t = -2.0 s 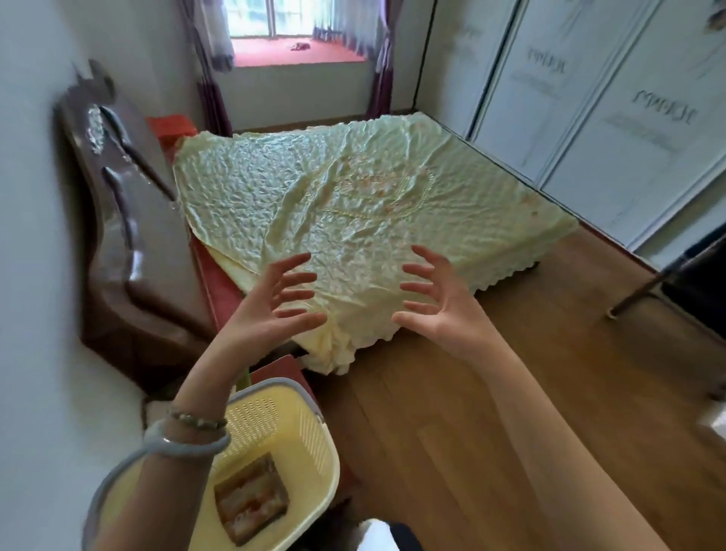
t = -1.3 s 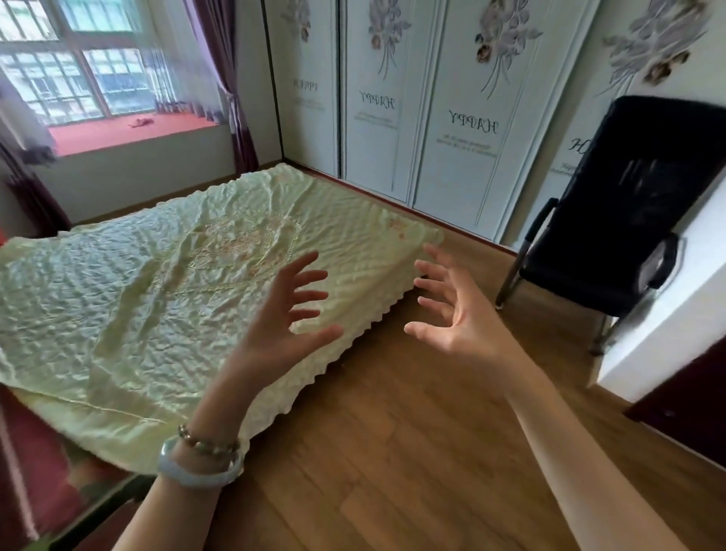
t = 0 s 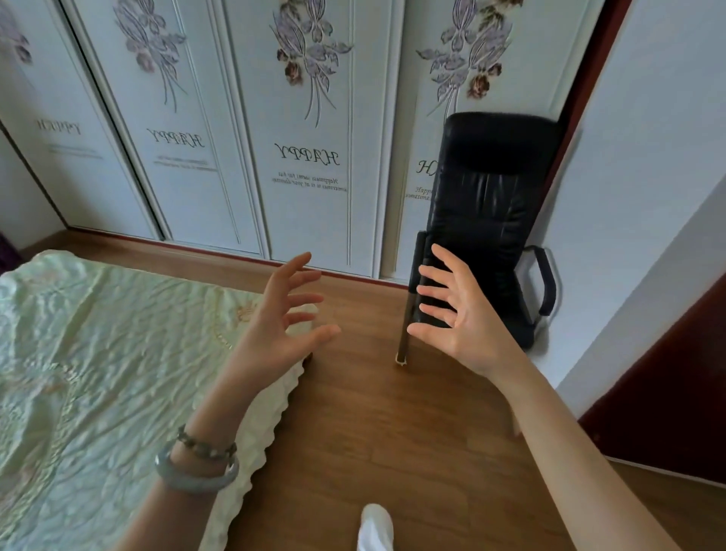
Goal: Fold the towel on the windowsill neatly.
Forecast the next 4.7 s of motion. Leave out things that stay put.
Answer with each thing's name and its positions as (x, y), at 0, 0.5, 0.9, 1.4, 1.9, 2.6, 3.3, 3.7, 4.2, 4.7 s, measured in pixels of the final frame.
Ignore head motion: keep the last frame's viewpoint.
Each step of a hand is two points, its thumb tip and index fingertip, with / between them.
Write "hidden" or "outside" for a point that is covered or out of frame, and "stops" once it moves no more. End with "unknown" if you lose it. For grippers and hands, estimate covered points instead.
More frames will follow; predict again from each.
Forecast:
left hand: (340, 327)/(312, 252) (356, 202)/(333, 163) (338, 172)/(319, 141) (319, 132)/(304, 112) (299, 120)/(281, 102) (226, 121)/(203, 106) (142, 111)/(116, 97) (92, 104)/(63, 89) (15, 107)/outside outside
right hand: (403, 325)/(429, 244) (385, 203)/(397, 155) (361, 171)/(368, 136) (334, 134)/(338, 107) (314, 118)/(311, 94) (237, 118)/(226, 97) (150, 108)/(137, 88) (100, 100)/(85, 81) (27, 100)/(7, 83) outside

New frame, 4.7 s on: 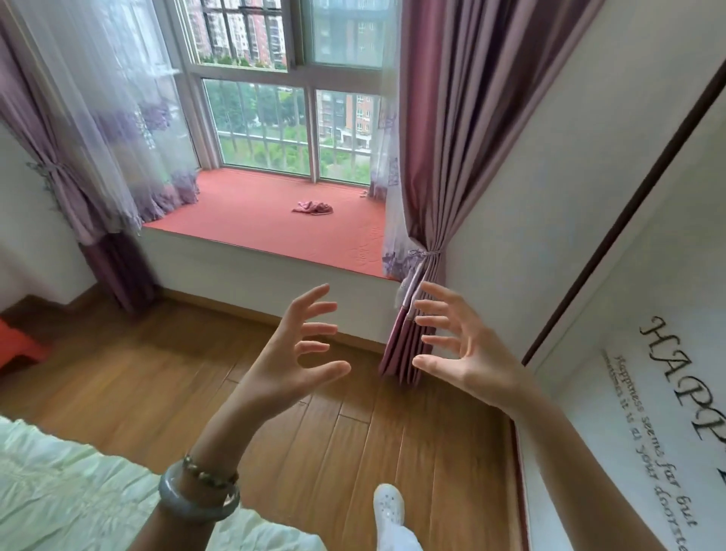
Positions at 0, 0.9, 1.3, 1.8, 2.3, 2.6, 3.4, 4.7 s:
pink floral towel: (313, 208) (313, 208) (313, 208) (313, 208) (313, 208) (313, 208) (309, 204) (296, 203)
left hand: (351, 364)/(329, 286) (290, 179)/(274, 157) (258, 157)/(255, 140) (260, 155)/(262, 143) (278, 169)/(282, 164) (287, 191)/(289, 189) (292, 205)/(293, 207) (280, 203)/(280, 206)
right hand: (411, 362)/(418, 283) (315, 183)/(309, 153) (280, 156)/(276, 139) (282, 153)/(281, 142) (302, 166)/(302, 159) (308, 190)/(311, 188) (308, 205)/(308, 205) (298, 202)/(297, 204)

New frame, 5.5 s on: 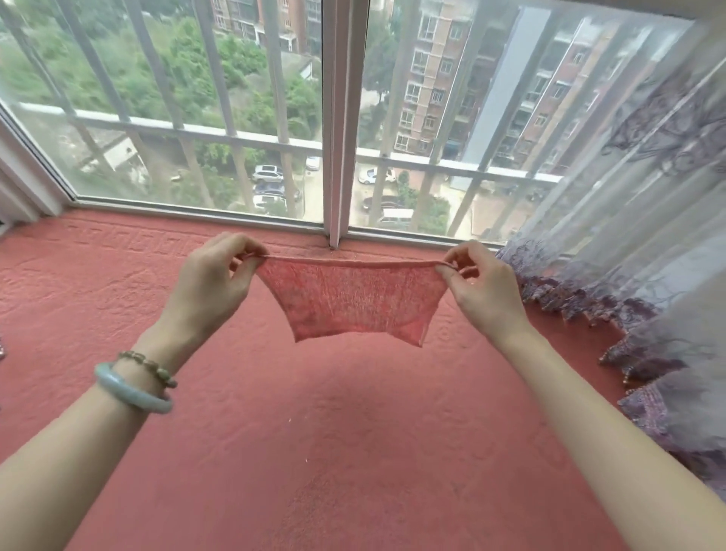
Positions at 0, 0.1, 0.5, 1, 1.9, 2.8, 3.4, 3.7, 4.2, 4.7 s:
pink floral towel: (354, 295) (357, 295) (353, 404) (353, 476) (356, 445) (358, 405) (348, 468) (352, 469) (342, 464) (325, 460)
left hand: (260, 259)/(266, 252) (264, 262)/(270, 255) (265, 454)/(273, 450) (266, 546)/(272, 544) (297, 408)/(298, 405) (273, 404)/(281, 404) (289, 420)/(286, 404) (306, 436)/(307, 415) (415, 534)/(415, 518) (347, 503)/(345, 499)
right hand: (436, 267)/(442, 265) (436, 269)/(444, 267) (428, 457)/(431, 450) outside (417, 421)/(417, 414) (441, 409)/(437, 404) (410, 428)/(409, 427) (407, 431)/(409, 430) (415, 436)/(411, 429) (363, 421)/(364, 406)

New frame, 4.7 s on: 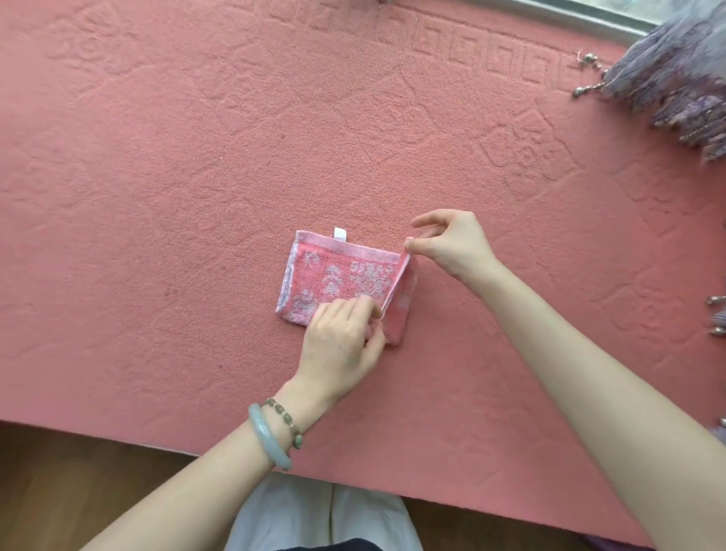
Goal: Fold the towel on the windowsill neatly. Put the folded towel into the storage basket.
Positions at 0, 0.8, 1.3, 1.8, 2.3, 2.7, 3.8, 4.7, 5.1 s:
pink floral towel: (352, 282) (320, 291) (325, 284) (327, 284) (329, 285) (325, 288) hidden hidden hidden
left hand: (375, 328)/(373, 324) (276, 310)/(263, 305) (300, 311)/(295, 253) (300, 281)/(276, 242) (291, 274)/(286, 266) (290, 284)/(295, 282) unknown
right hand: (403, 246)/(406, 229) (291, 232)/(296, 217) (341, 314)/(362, 266) (369, 280)/(383, 270) (359, 288)/(363, 283) (356, 303)/(357, 281) unknown

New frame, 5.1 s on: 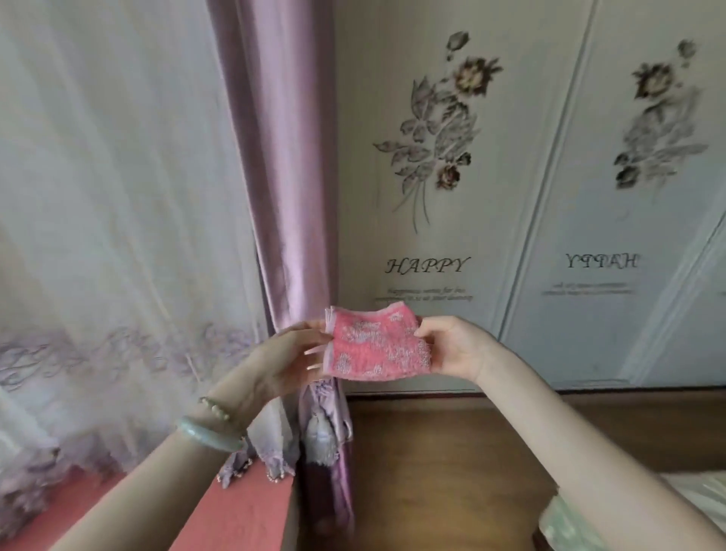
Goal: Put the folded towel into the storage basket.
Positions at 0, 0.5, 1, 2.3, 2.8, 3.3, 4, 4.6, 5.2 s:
pink floral towel: (375, 343) (529, 291) (564, 266) (721, 222) outside outside outside outside outside
left hand: (333, 346)/(341, 332) (495, 286)/(501, 277) (539, 257)/(547, 251) (701, 215)/(710, 215) outside outside outside outside outside
right hand: (409, 338)/(401, 327) (562, 292)/(549, 282) (589, 270)/(585, 262) outside outside outside outside outside outside

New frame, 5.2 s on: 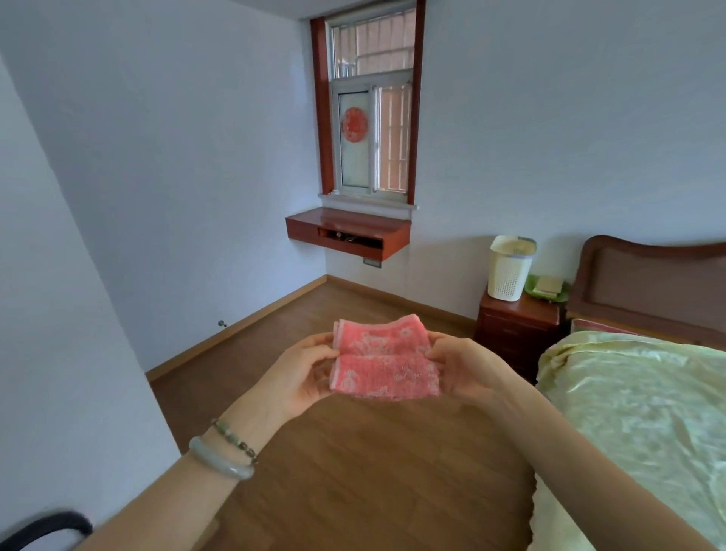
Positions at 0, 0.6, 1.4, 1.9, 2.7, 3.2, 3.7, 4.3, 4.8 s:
pink floral towel: (383, 359) (426, 273) (458, 220) (471, 209) (491, 201) (512, 212) (514, 236) (512, 265) (509, 284)
left hand: (339, 355)/(346, 343) (401, 267)/(406, 263) (443, 215)/(446, 214) (459, 207)/(461, 206) (482, 199)/(487, 199) (506, 210)/(510, 210) (513, 233)/(517, 234) (517, 263)/(518, 263) (510, 281)/(512, 283)
right hand: (421, 362)/(403, 340) (447, 275)/(439, 266) (469, 218)/(467, 218) (482, 208)/(480, 206) (496, 199)/(500, 201) (515, 211)/(521, 212) (514, 238)/(522, 238) (511, 267)/(516, 271) (506, 285)/(512, 287)

